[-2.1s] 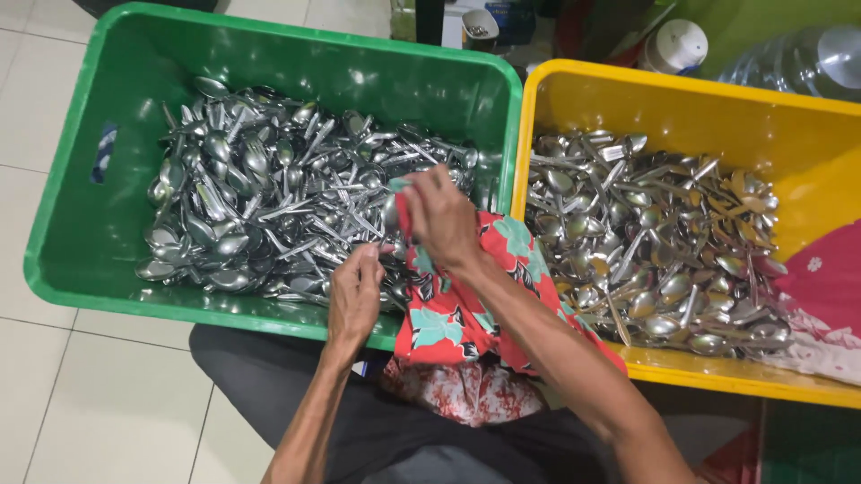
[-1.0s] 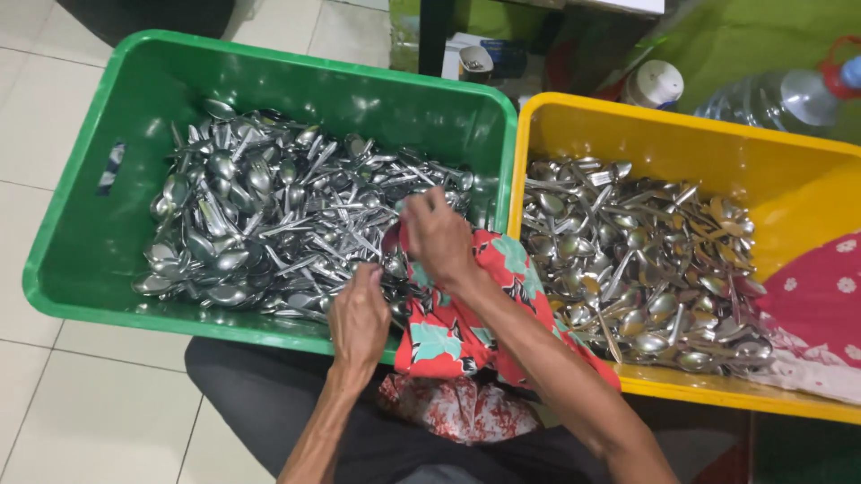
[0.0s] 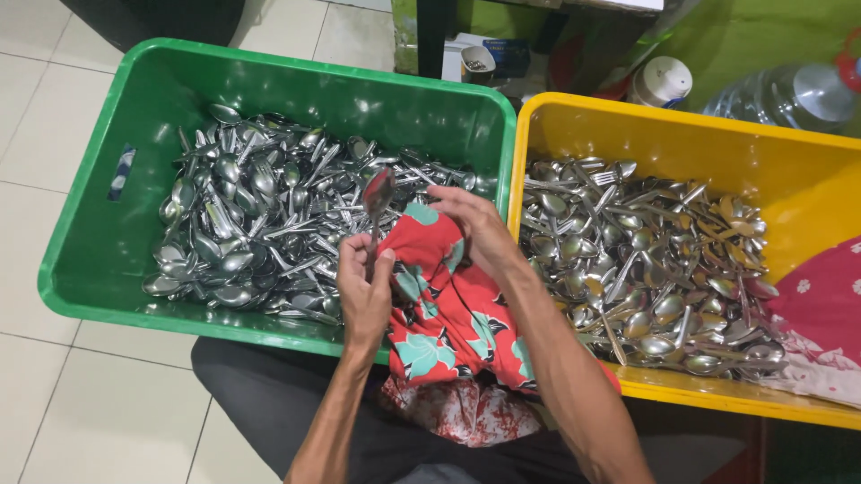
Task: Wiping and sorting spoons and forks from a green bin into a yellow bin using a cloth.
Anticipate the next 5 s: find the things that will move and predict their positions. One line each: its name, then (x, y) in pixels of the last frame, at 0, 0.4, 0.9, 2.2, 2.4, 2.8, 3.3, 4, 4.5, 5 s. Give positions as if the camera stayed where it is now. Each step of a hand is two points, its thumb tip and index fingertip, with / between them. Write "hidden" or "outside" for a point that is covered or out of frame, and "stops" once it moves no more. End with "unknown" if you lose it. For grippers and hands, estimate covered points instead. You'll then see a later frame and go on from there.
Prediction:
red floral cloth: (455, 302) (454, 316) (446, 297) (467, 312) (463, 311) (471, 311) (472, 302) (494, 326) (488, 324) (469, 323)
steel spoon: (375, 208) (362, 208) (361, 204) (490, 161) (460, 232) (441, 263) (458, 306) (478, 261) (510, 274) (387, 237)
left hand: (389, 253)/(378, 243) (373, 257)/(369, 241) (369, 245)/(371, 241) (389, 278)/(396, 279) (408, 282)/(415, 283) (426, 270)/(437, 275) (413, 259)/(419, 269) (472, 295)/(465, 310) (430, 292)/(418, 288) (398, 267)/(429, 285)
right hand: (448, 205)/(429, 190) (424, 216)/(412, 239) (439, 201)/(436, 208) (527, 164)/(518, 156) (473, 231)/(457, 210) (450, 273)/(440, 256) (481, 323)/(472, 302) (487, 237)/(465, 231) (550, 207)/(530, 192) (437, 237)/(417, 218)

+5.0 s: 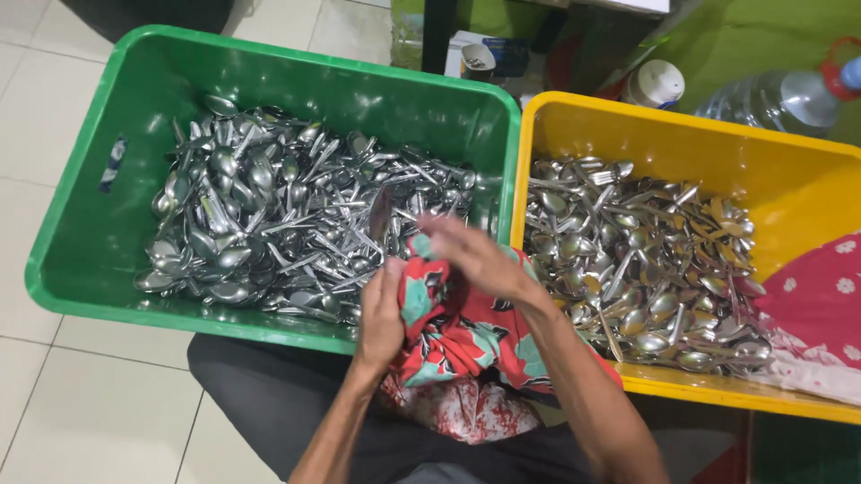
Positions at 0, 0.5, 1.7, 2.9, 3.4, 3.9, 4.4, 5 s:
red floral cloth: (464, 323) (468, 302) (471, 310) (516, 330) (495, 397) (488, 383) (476, 317) (539, 359)
steel spoon: (382, 235) (365, 232) (377, 251) hidden hidden hidden hidden hidden
left hand: (393, 266)/(424, 285) (366, 256)/(390, 267) (375, 281)/(395, 301) (377, 420)/(378, 414) (452, 456)/(482, 398) (410, 423)/(434, 394) (381, 261)/(383, 256) (402, 408)/(439, 389)
right hand: (434, 236)/(413, 217) (480, 215)/(474, 211) (409, 237)/(427, 239) (641, 215)/(649, 214) outside/(506, 430) (585, 313)/(537, 318) (587, 251)/(579, 240) (633, 291)/(641, 247)

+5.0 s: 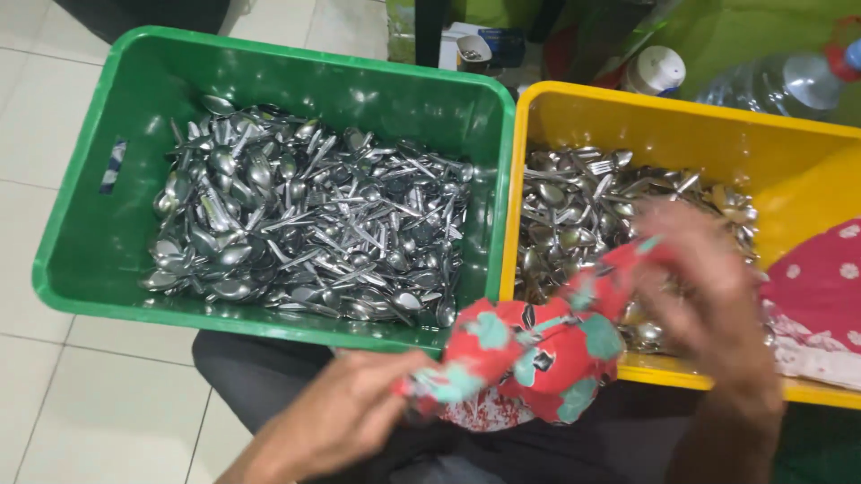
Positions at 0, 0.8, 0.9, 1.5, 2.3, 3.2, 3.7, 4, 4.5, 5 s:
red floral cloth: (531, 347) (493, 331) (525, 326) (545, 382) (515, 300) (520, 307) (523, 310) (522, 317) (518, 309) (513, 307)
steel spoon: hidden hidden hidden hidden hidden hidden (379, 220) (396, 231) (401, 219) (405, 220)
left hand: (395, 398)/(432, 379) (396, 218)/(403, 197) (453, 315)/(461, 273) (542, 434)/(554, 414) (380, 293)/(382, 293) (260, 222)/(268, 239) (366, 246)/(381, 243) (390, 254)/(404, 257) (382, 255)/(399, 256) (391, 259)/(408, 261)
right hand: (627, 277)/(634, 232) (620, 290)/(570, 263) (615, 271)/(546, 246) (538, 442)/(499, 328) (426, 188)/(411, 175) (414, 202)/(404, 197) (417, 192)/(414, 181) (410, 201)/(410, 194) (431, 187)/(421, 186) (420, 181)/(424, 177)

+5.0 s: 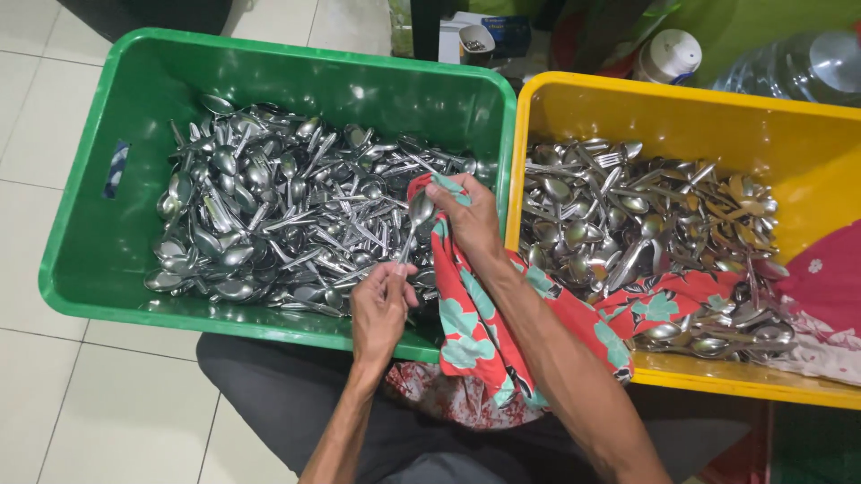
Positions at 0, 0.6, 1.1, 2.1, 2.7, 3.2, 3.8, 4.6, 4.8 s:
red floral cloth: (525, 320) (532, 321) (532, 329) (541, 331) (534, 332) (529, 328) (535, 328) stops
steel spoon: (413, 231) (400, 216) (410, 211) (366, 221) (345, 205) (394, 246) (391, 247) (397, 237) (388, 242)
left hand: (399, 271)/(416, 272) (394, 256)/(412, 253) (418, 258)/(418, 287) (348, 200)/(389, 211) (346, 227)/(365, 219) (384, 260)/(402, 278) (387, 263)/(404, 262) (396, 252)/(388, 245) (392, 242)/(408, 245)
right hand: (428, 191)/(433, 186) (449, 198)/(439, 213) (408, 219)/(406, 216) (391, 253)/(392, 258) (414, 221)/(398, 226) (399, 226)/(406, 230) (391, 234)/(383, 229) (399, 233)/(404, 235) (393, 248)/(397, 253)

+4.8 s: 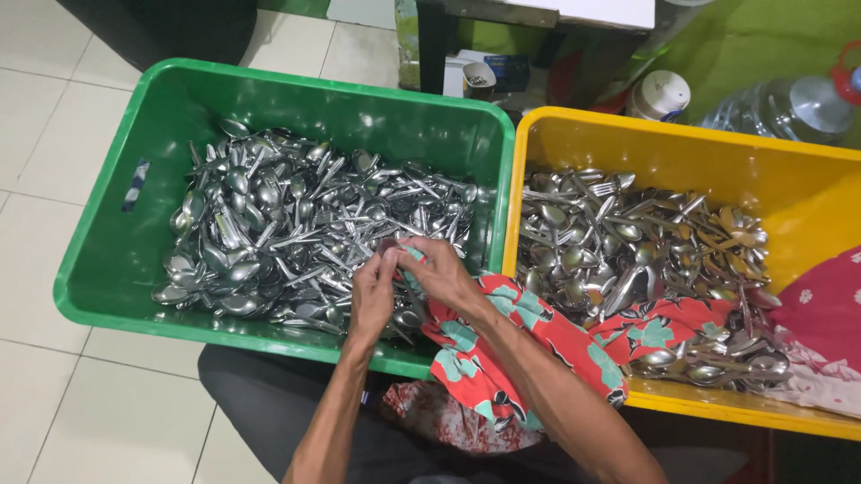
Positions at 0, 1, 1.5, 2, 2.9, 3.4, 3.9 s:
steel spoon: (387, 255) (370, 250) (338, 258) (382, 270) (386, 269) (400, 261) (393, 265)
left hand: (391, 255)/(406, 259) (373, 242)/(387, 251) (335, 238)/(348, 240) (368, 247)/(390, 253) (386, 265)/(397, 263) (385, 272)/(390, 250) (385, 262)/(387, 241)
right hand: (392, 261)/(396, 266) (388, 270)/(386, 286) (420, 245)/(414, 242) (398, 258)/(395, 253) (409, 245)/(412, 249) (425, 231)/(422, 232) (395, 250)/(398, 246)

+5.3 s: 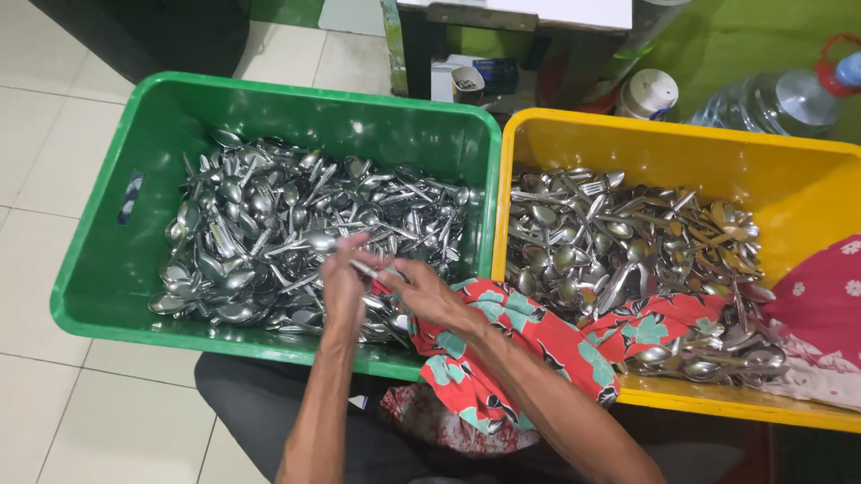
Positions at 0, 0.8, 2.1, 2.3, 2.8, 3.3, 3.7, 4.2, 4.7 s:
red floral cloth: (522, 350) (524, 347) (510, 347) (517, 340) (529, 363) (534, 351) (540, 355) (533, 351) (527, 336)
steel spoon: (347, 258) (402, 274) (384, 269) hidden hidden hidden hidden hidden hidden
steel spoon: hidden hidden hidden hidden hidden hidden hidden (317, 226) (371, 228)
left hand: (340, 241)/(363, 238) (390, 292)/(411, 288) (394, 253)/(393, 256) (342, 232)/(355, 223) (401, 214)/(401, 207) (336, 180)/(322, 183) (328, 166)/(324, 168) (323, 250)/(326, 252) (363, 267)/(371, 265)
right hand: (385, 277)/(386, 290) (426, 233)/(419, 231) (415, 241)/(405, 238) (400, 259)/(397, 251) (396, 286)/(396, 284) (396, 287)/(396, 280) (396, 285)/(396, 282) (411, 290)/(401, 278) (443, 211)/(426, 218)

